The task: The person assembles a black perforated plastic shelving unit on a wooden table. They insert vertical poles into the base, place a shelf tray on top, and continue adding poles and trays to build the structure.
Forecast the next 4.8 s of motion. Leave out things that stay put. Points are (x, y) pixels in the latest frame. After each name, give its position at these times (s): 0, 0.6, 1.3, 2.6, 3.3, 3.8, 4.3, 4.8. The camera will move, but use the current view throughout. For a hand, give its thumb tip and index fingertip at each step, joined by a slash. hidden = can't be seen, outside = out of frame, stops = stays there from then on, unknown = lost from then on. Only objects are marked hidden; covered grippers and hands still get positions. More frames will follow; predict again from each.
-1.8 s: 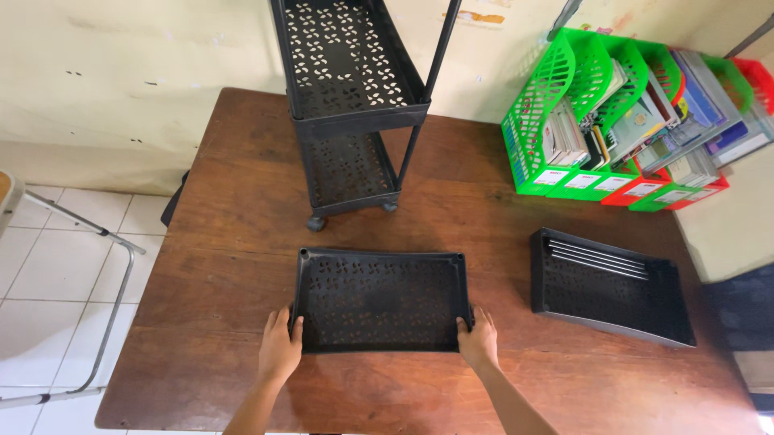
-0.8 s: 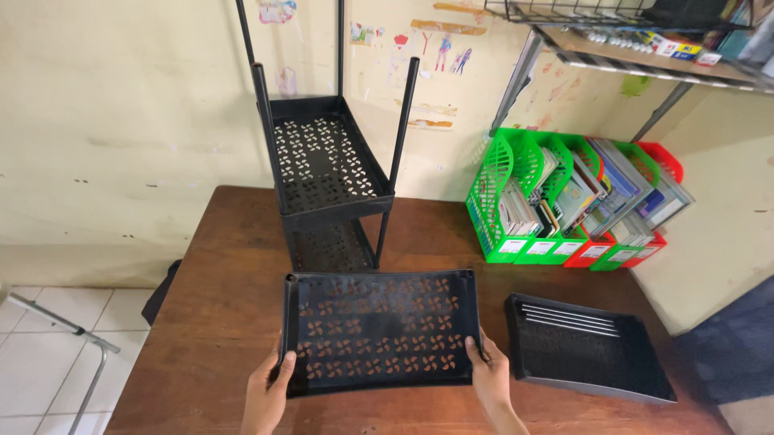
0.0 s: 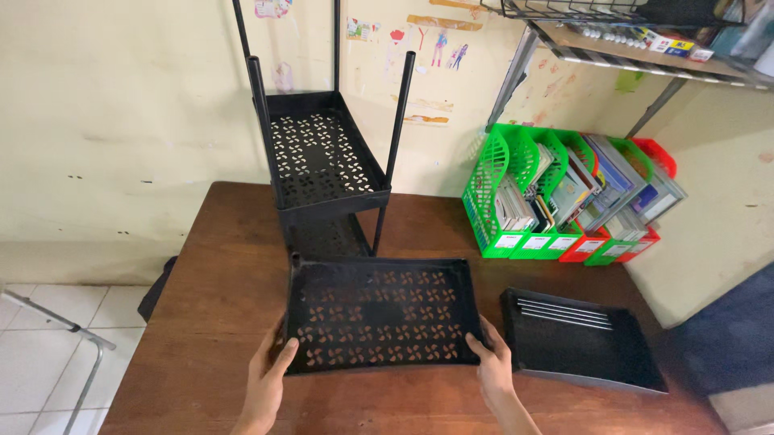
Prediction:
black perforated plastic tray: (381, 314) (401, 294) (396, 288) (390, 290) (399, 272) (390, 280) (433, 279) (439, 288)
left hand: (290, 340)/(286, 317) (308, 320)/(297, 283) (294, 294)/(292, 276) (391, 283)/(374, 226) (310, 296)/(295, 281) (324, 303)/(308, 301) (362, 315)/(346, 297) (363, 316)/(351, 309)
right hand: (468, 335)/(473, 314) (533, 318)/(498, 302) (501, 306)/(500, 267) (488, 309)/(450, 319) (500, 283)/(500, 235) (486, 286)/(463, 237) (369, 381)/(345, 346) (560, 263)/(543, 228)

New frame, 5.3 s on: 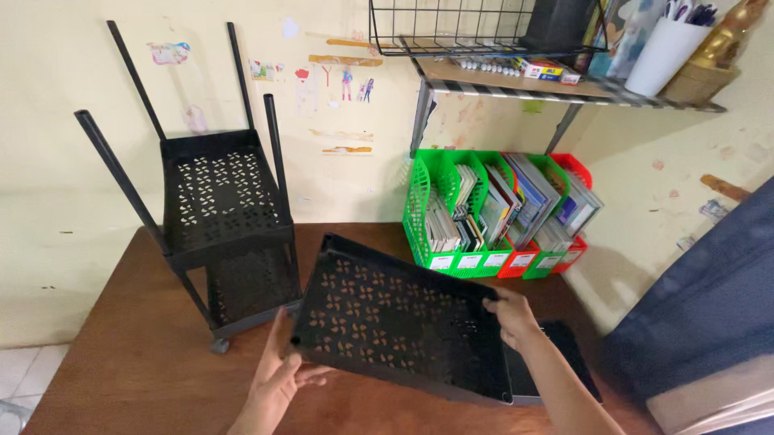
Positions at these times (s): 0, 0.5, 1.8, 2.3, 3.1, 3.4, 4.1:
black perforated plastic tray: (402, 321) (418, 328) (515, 354) (520, 356) (525, 354) (533, 348) (536, 354)
left hand: (293, 350)/(286, 314) (308, 319)/(321, 301) (431, 372)/(422, 358) (438, 374)/(429, 365) (447, 367)/(436, 363) (461, 364)/(444, 346) (437, 354)/(424, 322)
right hand: (482, 301)/(477, 285) (503, 320)/(499, 302) (578, 344)/(585, 328) (576, 349)/(578, 331) (574, 344)/(578, 328) (572, 333)/(580, 315) (495, 348)/(498, 321)

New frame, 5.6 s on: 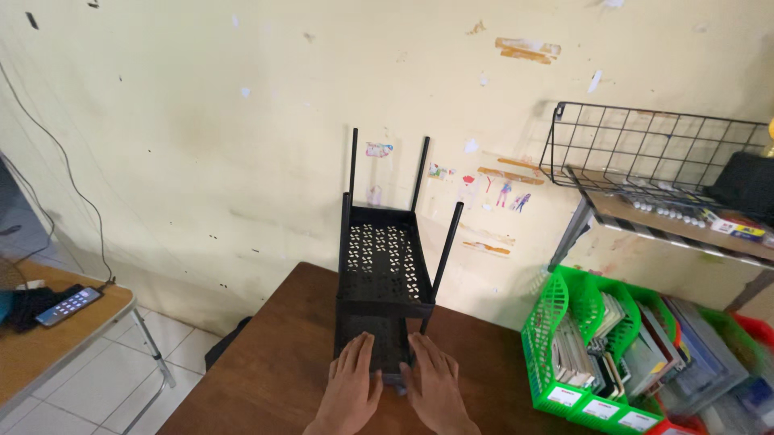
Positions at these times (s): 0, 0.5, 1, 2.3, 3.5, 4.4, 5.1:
black wheeled shelving unit: (380, 292) (380, 292) (370, 282) (363, 292) (388, 298) stops
black pole: (445, 251) (445, 251) (417, 254) (438, 269) (417, 282) (404, 282) (406, 288)
left hand: (378, 373)/(368, 334) (407, 306)/(404, 272) (407, 299)/(407, 272) (360, 322)/(344, 280) (402, 345)/(397, 335) (396, 346)/(388, 341) (401, 346)/(393, 335)
right hand: (406, 367)/(414, 337) (440, 262)/(463, 238) (412, 270)/(423, 254) (422, 302)/(428, 282) (415, 278)/(403, 296) (381, 282)/(389, 303) (438, 246)/(420, 288)

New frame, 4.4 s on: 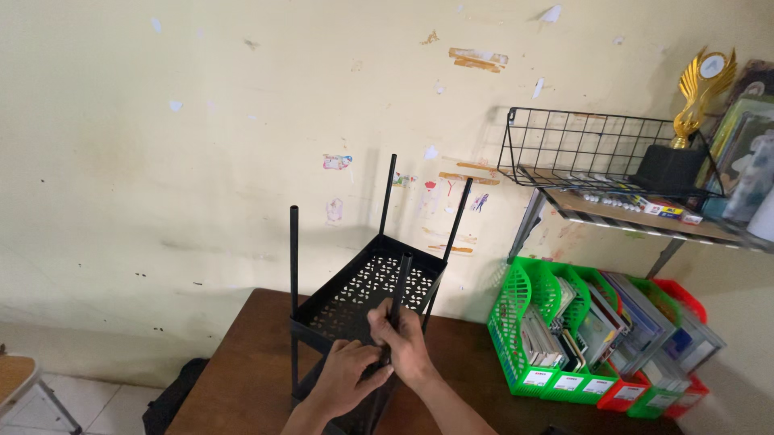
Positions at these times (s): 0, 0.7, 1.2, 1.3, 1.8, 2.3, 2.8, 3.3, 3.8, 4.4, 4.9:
left hand: (390, 369)/(380, 365) (397, 369)/(385, 358) (395, 363)/(380, 367) (395, 364)/(383, 362) (387, 366)/(389, 355) (390, 368)/(378, 363) (377, 365)/(375, 358) (384, 366)/(385, 358) (372, 372)/(372, 370) (387, 367)/(384, 363) (393, 371)/(382, 365)
right hand: (371, 309)/(383, 329) (426, 263)/(412, 308) (411, 236)/(395, 264) (417, 226)/(402, 263) (419, 235)/(401, 263) (413, 290)/(397, 324) (381, 318)/(372, 327) (371, 324)/(398, 337) (385, 330)/(376, 338) (405, 306)/(396, 340) (408, 297)/(394, 326)

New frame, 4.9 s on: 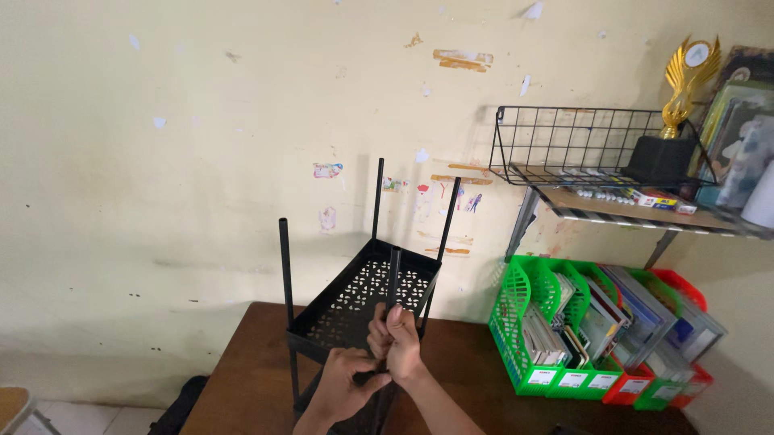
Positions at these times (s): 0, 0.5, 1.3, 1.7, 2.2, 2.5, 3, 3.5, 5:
black pole: (391, 304) (394, 305) (393, 308) (398, 290) (393, 298) (395, 328) (396, 419) outside outside
left hand: (390, 379)/(378, 374) (387, 374)/(377, 369) (395, 373)/(378, 369) (394, 373)/(379, 373) (335, 333)/(341, 324) (319, 338)/(323, 318) outside/(319, 407) outside outside
right hand: (400, 304)/(388, 334) (400, 286)/(384, 290) (403, 257)/(388, 276) (434, 216)/(409, 256) (462, 248)/(436, 257) (458, 313)/(456, 306) (465, 415)/(468, 384) outside outside

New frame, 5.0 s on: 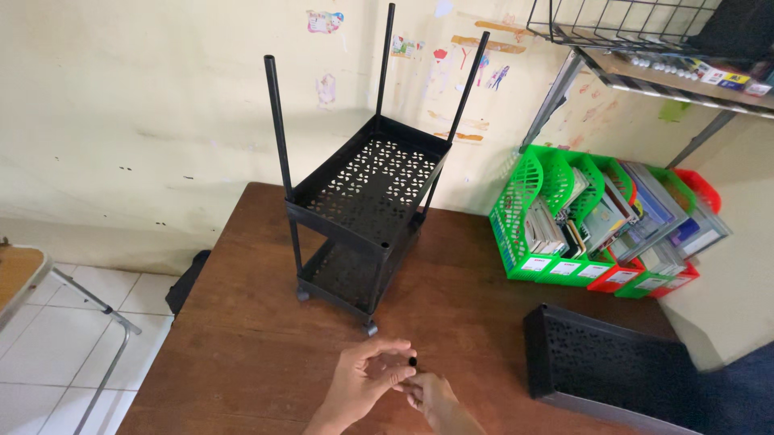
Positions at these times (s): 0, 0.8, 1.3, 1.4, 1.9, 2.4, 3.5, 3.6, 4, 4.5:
black pole: (409, 369) (391, 321) (412, 315) (418, 308) (457, 310) (468, 303) (487, 290) (488, 291) (533, 296) (596, 312)
left hand: (408, 372)/(409, 347) (322, 318)/(319, 333) (349, 324)/(352, 330) (367, 322)/(372, 326) (441, 287)/(467, 303) (460, 272)/(464, 261) (427, 258)/(425, 247) (430, 259)/(427, 250) (464, 274)/(455, 266) (536, 307)/(526, 307)
right hand: (410, 375)/(404, 374) (465, 316)/(458, 333) (467, 309)/(476, 310) (467, 304)/(484, 301) (467, 333)/(473, 317) (484, 380)/(470, 370) (544, 336)/(555, 323) (545, 337)/(556, 325) (597, 328)/(609, 317) (664, 329)/(665, 314)

